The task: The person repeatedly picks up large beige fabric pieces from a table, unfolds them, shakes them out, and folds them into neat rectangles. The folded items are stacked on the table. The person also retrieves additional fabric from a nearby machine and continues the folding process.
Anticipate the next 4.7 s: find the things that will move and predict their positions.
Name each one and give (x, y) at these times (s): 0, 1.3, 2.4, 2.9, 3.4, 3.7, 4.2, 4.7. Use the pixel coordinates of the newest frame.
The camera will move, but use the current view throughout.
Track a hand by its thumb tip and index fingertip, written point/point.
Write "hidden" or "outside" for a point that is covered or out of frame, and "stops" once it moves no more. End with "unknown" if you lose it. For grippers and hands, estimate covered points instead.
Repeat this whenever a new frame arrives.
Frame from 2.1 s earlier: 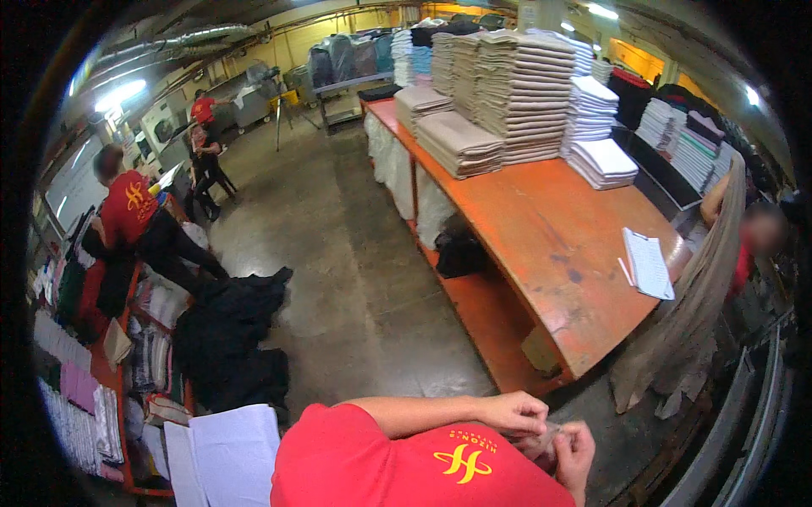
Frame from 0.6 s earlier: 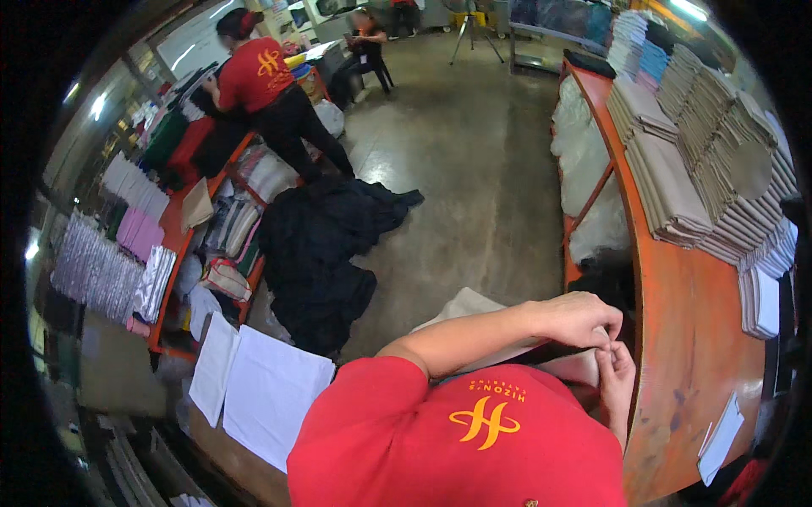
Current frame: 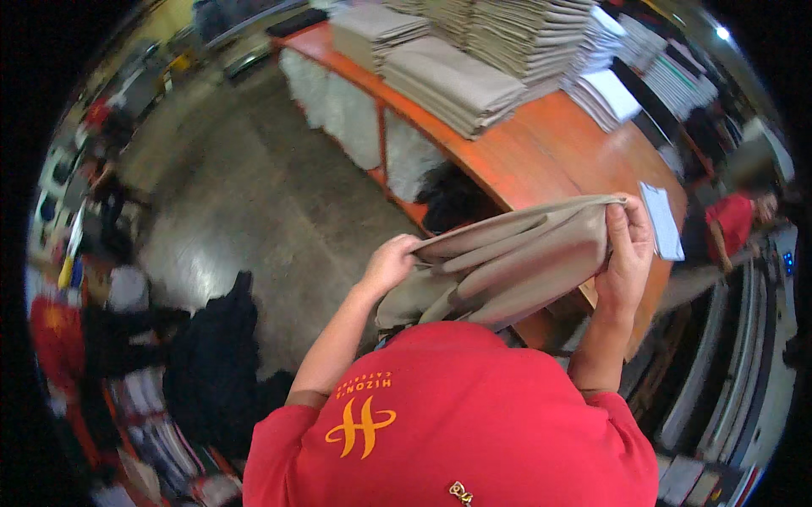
beige tablecloth: (507, 264) (496, 307) (503, 210) (347, 181) (549, 300) (376, 188) (511, 210) (436, 172)
left hand: (407, 258)/(419, 246) (509, 258)/(515, 273) unknown
right hand: (615, 209)/(610, 203) (517, 286)/(526, 286) (489, 350)/(493, 339) (512, 417)/(510, 416) (557, 431)/(554, 427) (598, 404)/(601, 406) (515, 285)/(516, 274) (458, 274)/(458, 268)

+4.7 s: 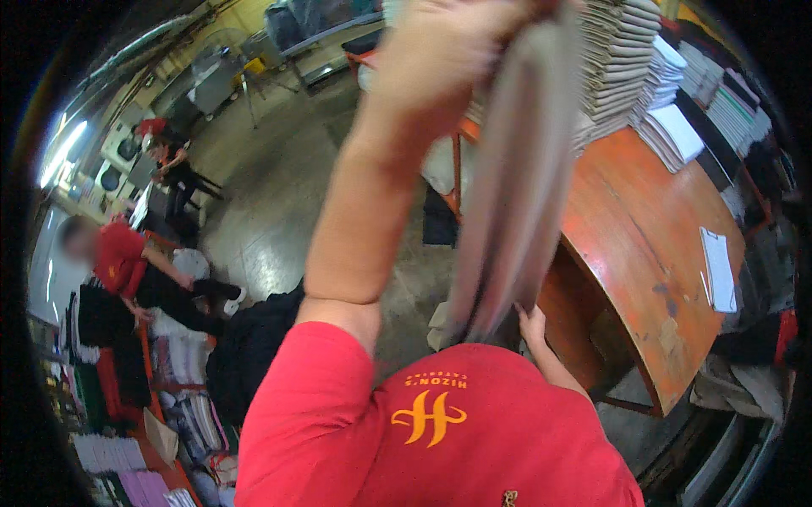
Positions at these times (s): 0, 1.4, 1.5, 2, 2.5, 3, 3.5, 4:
beige tablecloth: (507, 209) (383, 207) (394, 208) (591, 303) (634, 247) (643, 233) (681, 289) (579, 286)
left hand: outside/(562, 6) outside outside (380, 194)/(380, 190) (454, 237)/(466, 242) (565, 333)/(577, 289) (488, 292)/(494, 291) (446, 137)/(469, 128)
right hand: (519, 306)/(520, 300) (504, 329)/(503, 328) (527, 323)/(521, 322) (767, 328)/(765, 308) unknown

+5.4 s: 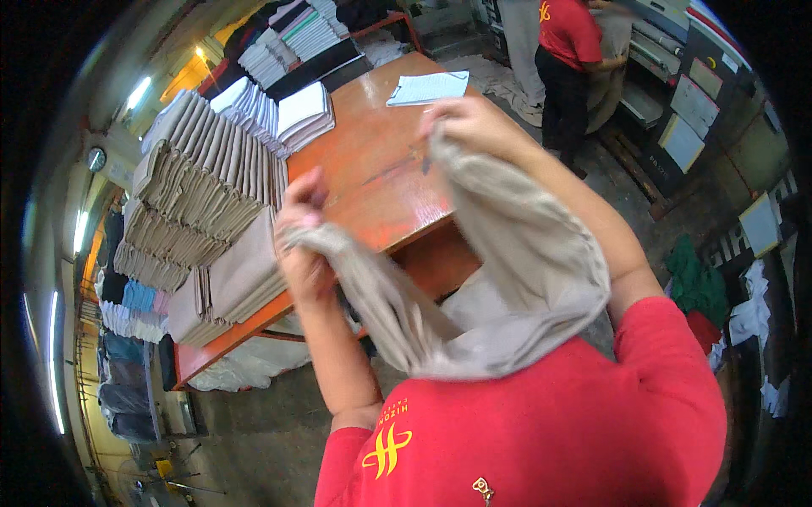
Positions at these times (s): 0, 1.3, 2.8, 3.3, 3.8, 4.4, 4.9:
beige tablecloth: (476, 298) (383, 223) (396, 126) (358, 151) (384, 171) (357, 115) (381, 155)
left hand: (286, 226)/(296, 220) (245, 208)/(239, 202) (172, 195)/(169, 190) (123, 163)/(129, 161) (199, 106)/(202, 112) (234, 65)/(233, 69) (312, 120)/(297, 122)
right hand: (450, 130)/(437, 132) (489, 192)/(478, 173) (496, 40)/(487, 29) outside unknown

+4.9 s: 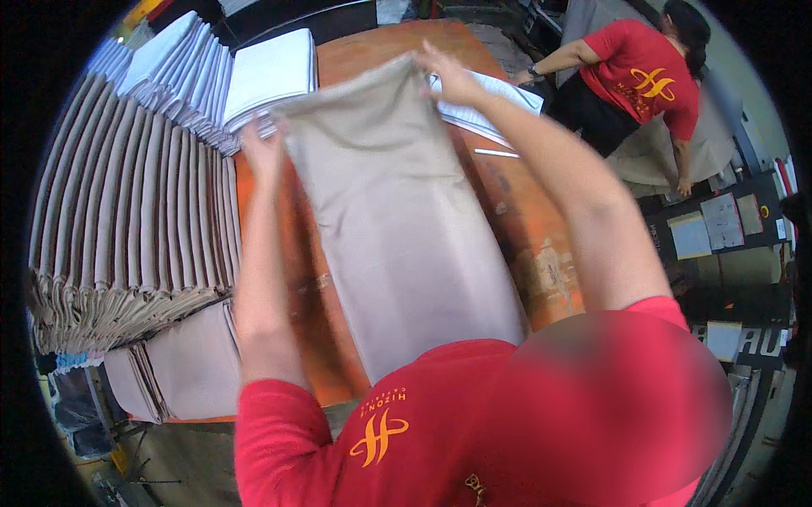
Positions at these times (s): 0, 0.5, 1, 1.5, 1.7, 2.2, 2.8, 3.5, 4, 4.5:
beige tablecloth: (400, 222) (404, 247) (417, 271) (420, 274) (425, 282) (444, 314) (527, 466) (464, 255) (403, 255) (414, 275)
left hand: (287, 122)/(258, 117) (371, 358)/(350, 344) (357, 366)/(345, 368) (373, 372)/(360, 372) (374, 378)/(367, 371) (381, 395)/(383, 385) unknown
right hand: (422, 87)/(415, 62) (494, 333)/(489, 309) (510, 337)/(509, 319) (513, 331)/(510, 323) (516, 329)/(507, 324) (535, 340)/(525, 332) (788, 274)/(775, 210) (745, 190)/(738, 129) (499, 314)/(506, 312) (509, 339)/(521, 339)

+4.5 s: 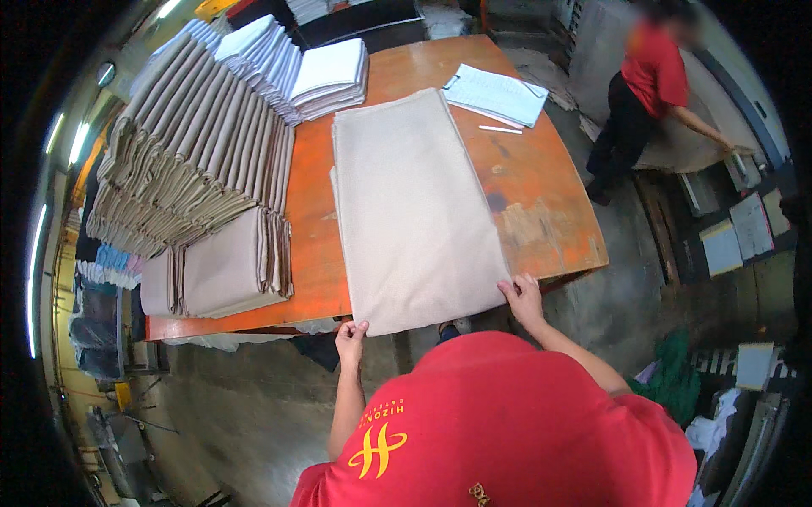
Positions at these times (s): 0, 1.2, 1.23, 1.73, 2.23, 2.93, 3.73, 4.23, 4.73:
beige tablecloth: (416, 213) (416, 215) (415, 214) (418, 201) (418, 196) (415, 204) (415, 208) (373, 47) (415, 198)
left hand: (364, 321)/(360, 326) (357, 213)/(357, 211) (355, 216)/(355, 213) (356, 180)/(358, 178) (337, 127)/(338, 126) (354, 228)/(347, 233) (351, 183)/(347, 193) (218, 56)/(235, 59) (356, 265)/(356, 267)
right hand: (500, 285)/(513, 290) (479, 237)/(483, 215) (478, 238)/(483, 217) (478, 237)/(482, 216) (480, 242)/(485, 221) (483, 196)/(493, 203) (459, 164)/(461, 169) (487, 1)/(475, 5) (496, 237)/(504, 235)

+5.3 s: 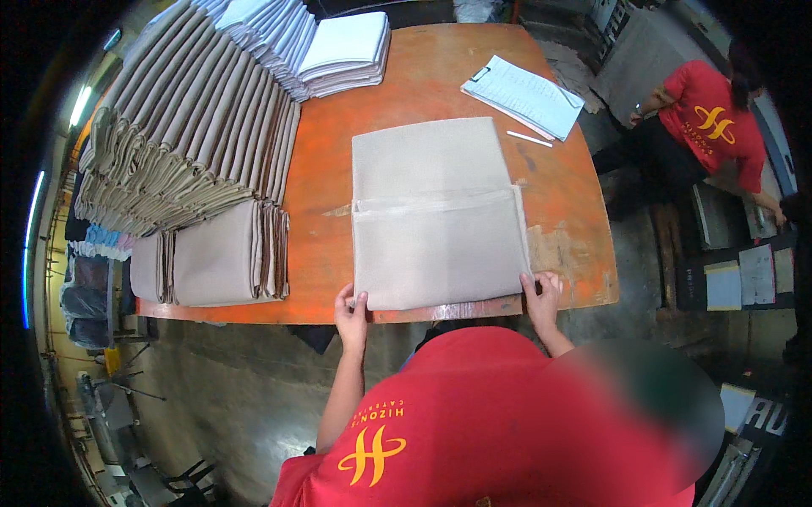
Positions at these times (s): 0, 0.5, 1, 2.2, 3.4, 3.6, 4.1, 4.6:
beige tablecloth: (435, 215) (436, 221) (440, 227) (438, 226) (372, 292) (226, 282) (214, 261) (219, 257)
left hand: (364, 296)/(353, 288) (367, 304)/(360, 308) (371, 330)/(358, 323) (369, 256)/(356, 256) (300, 273)/(304, 257) (170, 269)/(173, 250) (182, 277)/(186, 276) (188, 272)/(187, 276)
right hand: (525, 280)/(533, 284) (520, 281)/(532, 280) (526, 310)/(525, 282) (512, 237)/(520, 237) (467, 290)/(482, 245) (320, 280)/(322, 237) (243, 269)/(244, 247) (258, 264)/(264, 242)

